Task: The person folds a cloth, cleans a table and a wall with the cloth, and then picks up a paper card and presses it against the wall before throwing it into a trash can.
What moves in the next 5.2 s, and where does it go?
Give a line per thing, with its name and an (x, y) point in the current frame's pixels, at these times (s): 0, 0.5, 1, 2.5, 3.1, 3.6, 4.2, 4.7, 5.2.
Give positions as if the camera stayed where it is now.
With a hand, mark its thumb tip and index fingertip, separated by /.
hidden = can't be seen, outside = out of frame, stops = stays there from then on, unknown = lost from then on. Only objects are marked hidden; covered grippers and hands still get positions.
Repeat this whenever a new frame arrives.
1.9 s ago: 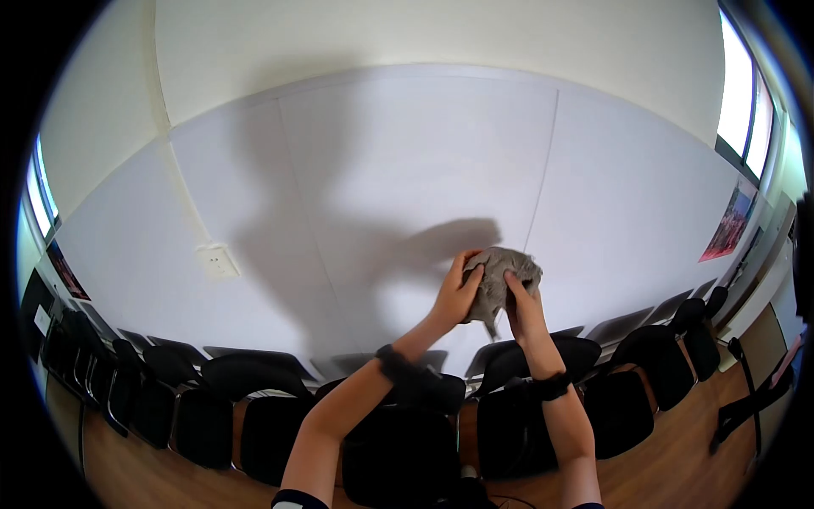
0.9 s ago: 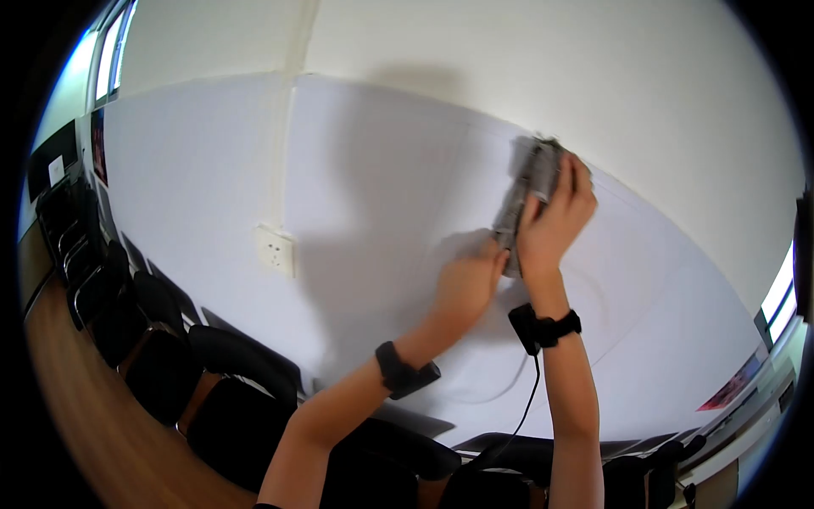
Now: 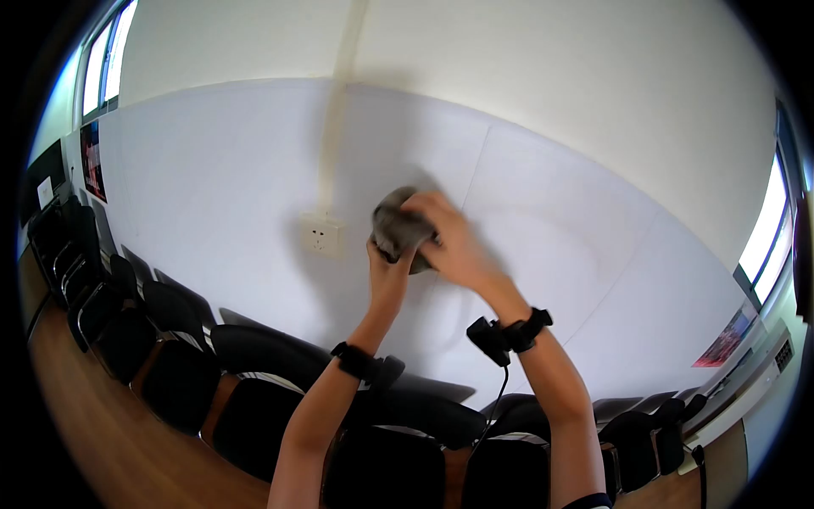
grey cloth: (401, 229) (461, 149) (467, 158) (462, 176) (499, 159) (414, 213) (457, 139) (528, 202) (545, 395)
left hand: (414, 241)/(386, 223) (476, 187)/(474, 142) (476, 191)/(476, 153) (472, 211)/(472, 176) (491, 185)/(495, 147) (432, 246)/(422, 228) (447, 160)/(447, 129) (523, 241)/(519, 218) (544, 390)/(547, 381)
right hand: (426, 237)/(411, 200) (489, 167)/(496, 137) (496, 174)/(498, 143) (486, 197)/(492, 150) (513, 178)/(531, 149) (432, 237)/(429, 204) (500, 163)/(512, 132) (499, 252)/(512, 218) (556, 387)/(555, 378)

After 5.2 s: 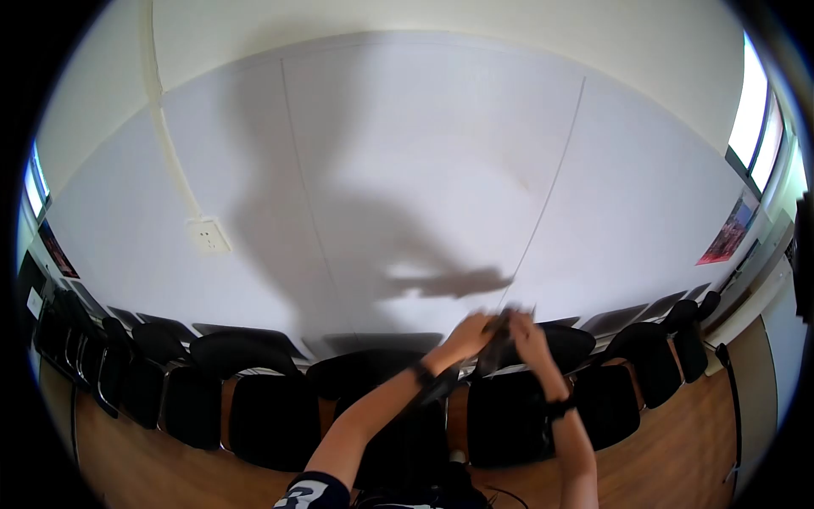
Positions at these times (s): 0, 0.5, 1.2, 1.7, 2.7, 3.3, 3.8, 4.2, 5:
grey cloth: (500, 338) (406, 407) (466, 409) (420, 479) hidden hidden hidden hidden hidden
left hand: (496, 332)/(499, 320) (393, 385)/(402, 388) (478, 427)/(455, 412) (422, 496)/(416, 467) unknown
right hand: (510, 327)/(510, 316) (412, 414)/(426, 376) (470, 398)/(468, 379) (428, 459)/(429, 454) unknown

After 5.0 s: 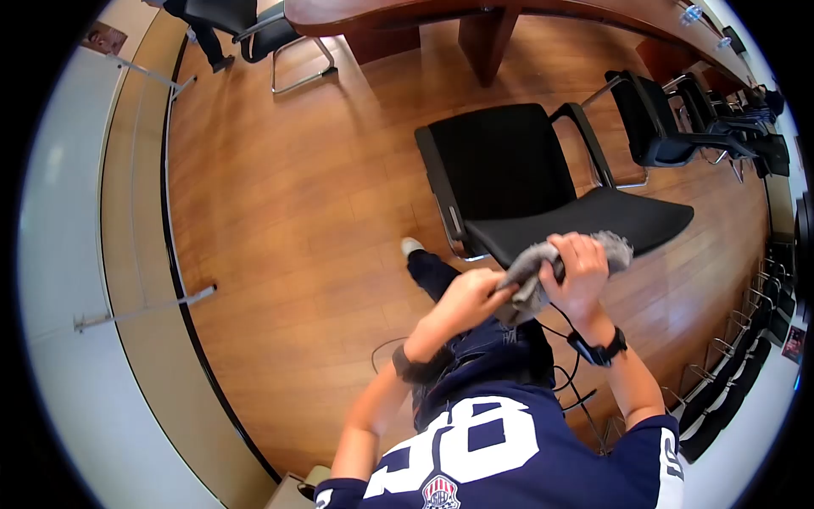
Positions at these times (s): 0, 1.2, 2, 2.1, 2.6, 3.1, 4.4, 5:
grey cloth: (541, 270) outside outside outside outside outside (330, 5) (346, 200)
white folded paper: hidden outside outside outside outside outside (303, 23) (392, 68)
left hand: (513, 291)/(507, 288) (305, 4)/(304, 9) outside outside outside outside (291, 25)/(296, 23) (389, 64)/(395, 61)
right hand: (545, 260)/(555, 240) outside outside outside outside outside (335, 15)/(344, 4) (336, 216)/(351, 228)

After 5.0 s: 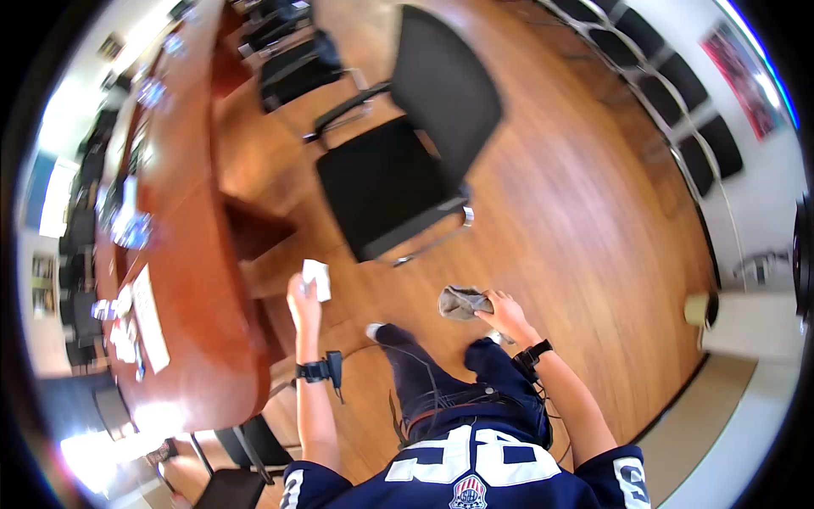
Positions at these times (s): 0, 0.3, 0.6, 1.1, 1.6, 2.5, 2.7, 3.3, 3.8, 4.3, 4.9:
grey cloth: (463, 303) (619, 282) (644, 176) (619, 37) outside outside outside hidden hidden hidden outside
white folded paper: (315, 279) (506, 222) (599, 141) (620, 41) outside outside outside outside outside outside outside
left hand: (313, 277)/(309, 273) (520, 226)/(509, 220) (594, 131)/(593, 117) (609, 39)/(611, 43) outside outside outside unknown
right hand: (480, 310)/(488, 293) (625, 284)/(627, 280) (647, 177)/(641, 180) (625, 40)/(616, 40) outside outside outside outside outside outside outside

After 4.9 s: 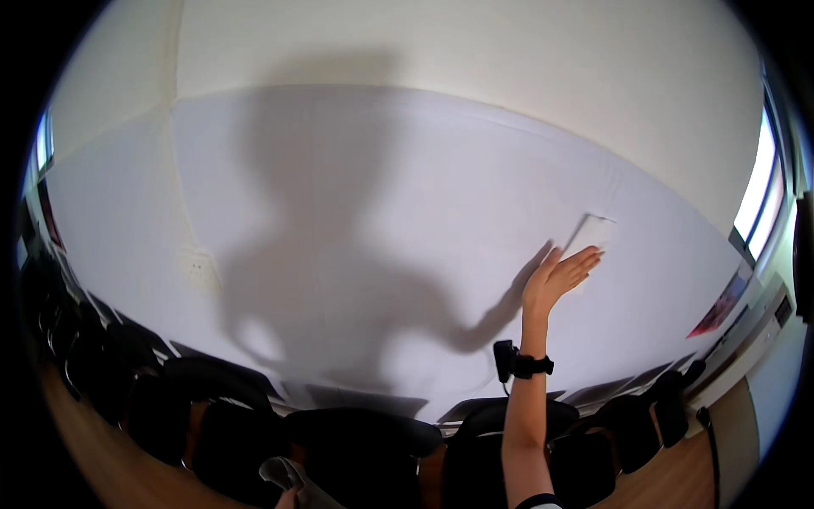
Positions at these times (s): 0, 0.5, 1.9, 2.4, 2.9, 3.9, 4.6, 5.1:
grey cloth: (295, 484) (298, 489) (290, 496) (286, 502) outside (283, 493) (321, 486) (323, 477)
white folded paper: (589, 244) (283, 173) (283, 235) (253, 175) (279, 296) (443, 113) (414, 256) (513, 303)
left hand: (301, 481)/(312, 479) (294, 482)/(299, 479) (276, 487)/(281, 484) (272, 493)/(281, 489) (274, 500)/(287, 499) (284, 484)/(291, 485) (330, 456)/(332, 458) (332, 457)/(336, 460)
right hand: (557, 248)/(593, 248) (256, 215)/(283, 162) (274, 276)/(281, 230) (256, 202)/(251, 157) (286, 318)/(273, 286) (434, 155)/(460, 100) (422, 292)/(436, 247) (484, 321)/(522, 304)

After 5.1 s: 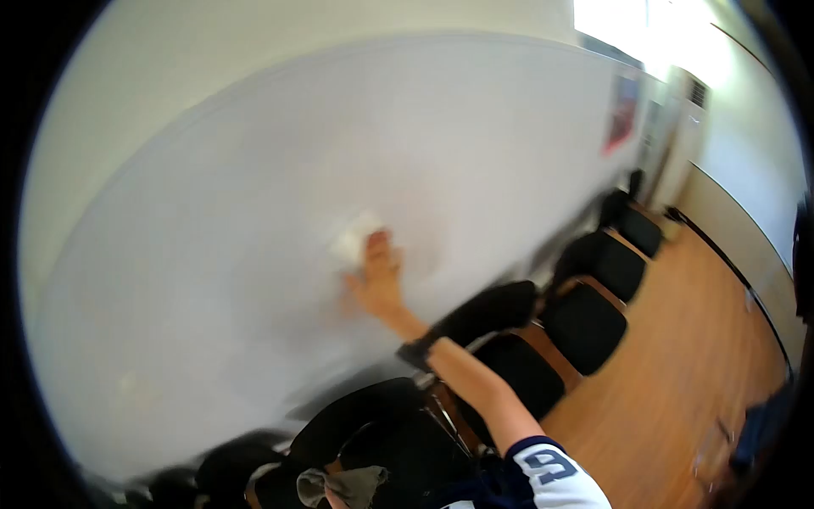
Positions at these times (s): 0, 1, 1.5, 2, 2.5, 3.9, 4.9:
grey cloth: (343, 486) outside outside outside outside (688, 394) (691, 325)
white folded paper: (360, 241) (84, 278) (195, 265) (375, 210) (405, 476) (663, 490) (771, 363)
left hand: (335, 465)/(344, 464) (303, 502)/(314, 499) (298, 493)/(309, 490) (302, 508)/(313, 505) outside (695, 391)/(689, 395) (695, 315)/(690, 325)
right hand: (345, 274)/(369, 235) (93, 326)/(79, 276) (216, 296)/(200, 254) (365, 239)/(378, 214) (408, 476)/(403, 473) (668, 493)/(662, 497) (775, 366)/(771, 364)

